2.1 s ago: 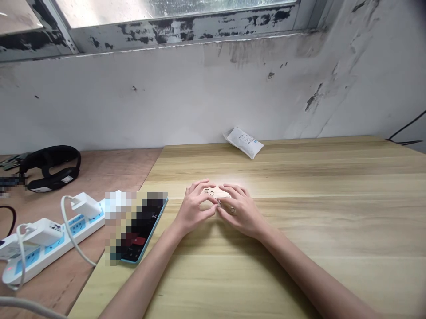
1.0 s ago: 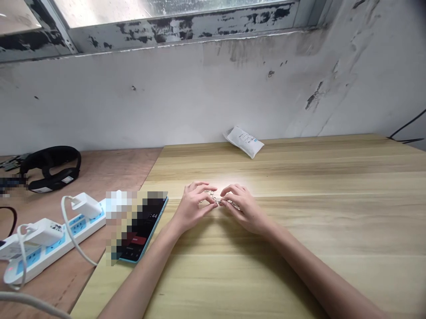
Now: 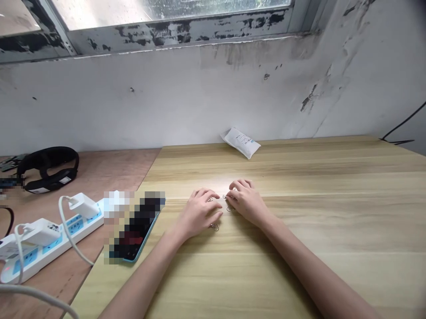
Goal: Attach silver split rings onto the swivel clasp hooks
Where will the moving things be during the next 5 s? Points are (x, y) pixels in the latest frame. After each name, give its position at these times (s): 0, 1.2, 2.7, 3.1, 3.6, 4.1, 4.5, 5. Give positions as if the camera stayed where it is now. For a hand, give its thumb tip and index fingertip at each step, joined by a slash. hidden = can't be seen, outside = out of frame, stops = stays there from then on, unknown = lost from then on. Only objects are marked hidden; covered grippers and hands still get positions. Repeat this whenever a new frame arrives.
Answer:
left hand: (222, 211)/(222, 210) (216, 195)/(215, 200) (215, 193)/(217, 197) (220, 200)/(219, 202) (216, 194)/(217, 198) (216, 194)/(217, 198) (217, 197)/(218, 200) (217, 199)/(218, 201)

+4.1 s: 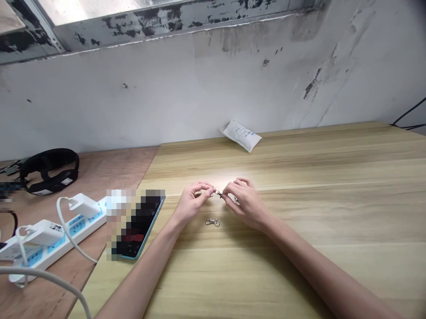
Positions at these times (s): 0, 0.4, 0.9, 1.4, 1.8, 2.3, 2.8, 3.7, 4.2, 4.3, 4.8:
silver split ring: (216, 191) (217, 192) (217, 194) (217, 196) (219, 197) (219, 199) (216, 193) stops
left hand: (215, 190)/(217, 194) (216, 193)/(218, 196) (217, 194)/(218, 197) (217, 196)/(218, 199) (217, 197)/(218, 200) (219, 201)/(220, 204) (216, 193)/(215, 197) (218, 193)/(216, 195) (218, 196)/(215, 193) (217, 195)/(214, 186) (215, 193)/(213, 194)

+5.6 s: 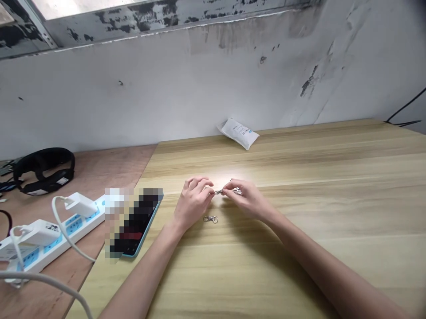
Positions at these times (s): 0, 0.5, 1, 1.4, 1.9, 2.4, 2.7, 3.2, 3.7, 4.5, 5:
silver swivel clasp: (219, 192) (215, 205) (218, 222) stops
silver swivel clasp: hidden hidden hidden (228, 195) (227, 194) (226, 199) (224, 204) (218, 201) (217, 200) (215, 193) (214, 196)
silver split ring: hidden hidden hidden hidden hidden (202, 214) (204, 210) (207, 203) (209, 198) (210, 194) (212, 195)
left hand: (212, 193)/(214, 195) (211, 201)/(209, 204) (203, 192)/(205, 190) (207, 194)/(207, 195) (202, 196)/(201, 197) (205, 197)/(207, 197) (208, 198)/(203, 201) (208, 202)/(208, 204) (208, 199)/(209, 200) (209, 196)/(207, 196) (211, 196)/(208, 195)
right hand: (224, 190)/(221, 196) (235, 194)/(238, 197) unknown

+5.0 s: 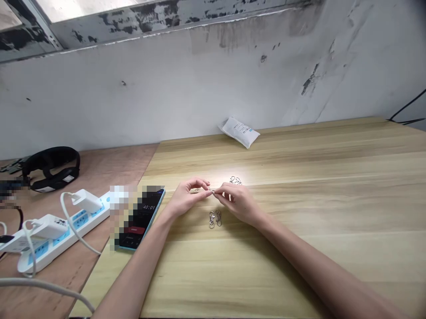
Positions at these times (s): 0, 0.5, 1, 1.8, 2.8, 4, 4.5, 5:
silver swivel clasp: (214, 192) (214, 191) (218, 193) (204, 212) stops
silver swivel clasp: hidden hidden hidden hidden hidden (237, 193) (230, 193) (225, 191)
left hand: (212, 193)/(208, 192) (212, 190)/(212, 191) (212, 194)/(214, 196) (207, 205)/(208, 207) (203, 195)/(204, 198) (219, 195)/(221, 195) (214, 190)/(215, 191) (218, 199)/(221, 196)
right hand: (216, 194)/(213, 197) (215, 196)/(213, 199) (220, 193)/(222, 200) (217, 213)/(215, 210) (208, 214)/(213, 218) (241, 193)/(242, 197) (231, 192)/(230, 194) (230, 191)/(224, 193)

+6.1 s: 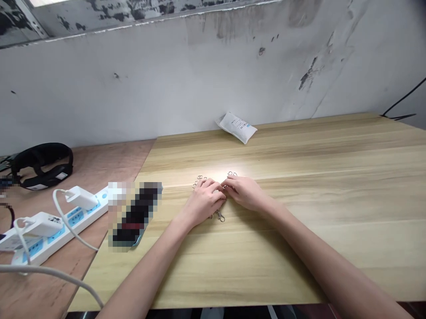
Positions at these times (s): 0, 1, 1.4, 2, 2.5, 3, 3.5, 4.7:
silver swivel clasp: (224, 187) (217, 184) (215, 184) (215, 183) (216, 183) (215, 184) (216, 187) (215, 188)
left hand: (225, 197)/(226, 200) (205, 181)/(206, 184) (209, 184)/(210, 185) (216, 184)/(217, 185) (216, 185)/(217, 182) (213, 186)/(215, 187) (215, 185)/(215, 187) (214, 189)/(210, 190)
right hand: (228, 186)/(223, 191) (221, 183)/(223, 187) (217, 184)/(218, 185) (216, 185)/(211, 185) (214, 186)/(211, 193) (214, 187)/(216, 194) (215, 185)/(216, 193) (216, 188)/(219, 201)

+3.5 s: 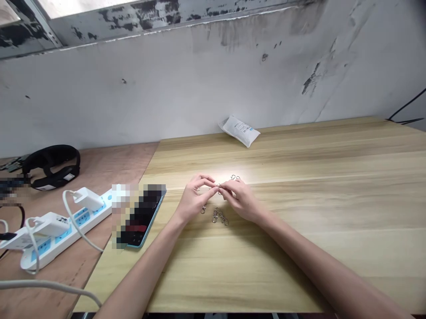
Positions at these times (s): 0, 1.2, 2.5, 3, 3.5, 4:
silver swivel clasp: (220, 190) (218, 191) (211, 187) (224, 205) stops
silver swivel clasp: hidden hidden hidden (240, 186) (231, 185) (222, 190)
left hand: (219, 188)/(219, 190) (218, 193)/(214, 193) (209, 186)/(208, 188) (209, 191)/(210, 189) (213, 188)/(215, 188) (220, 191)/(220, 189)
right hand: (219, 188)/(219, 196) (220, 191)/(223, 204) (240, 176)/(243, 185) (244, 186)/(246, 190) (235, 189)/(232, 191) (225, 192)/(223, 193)

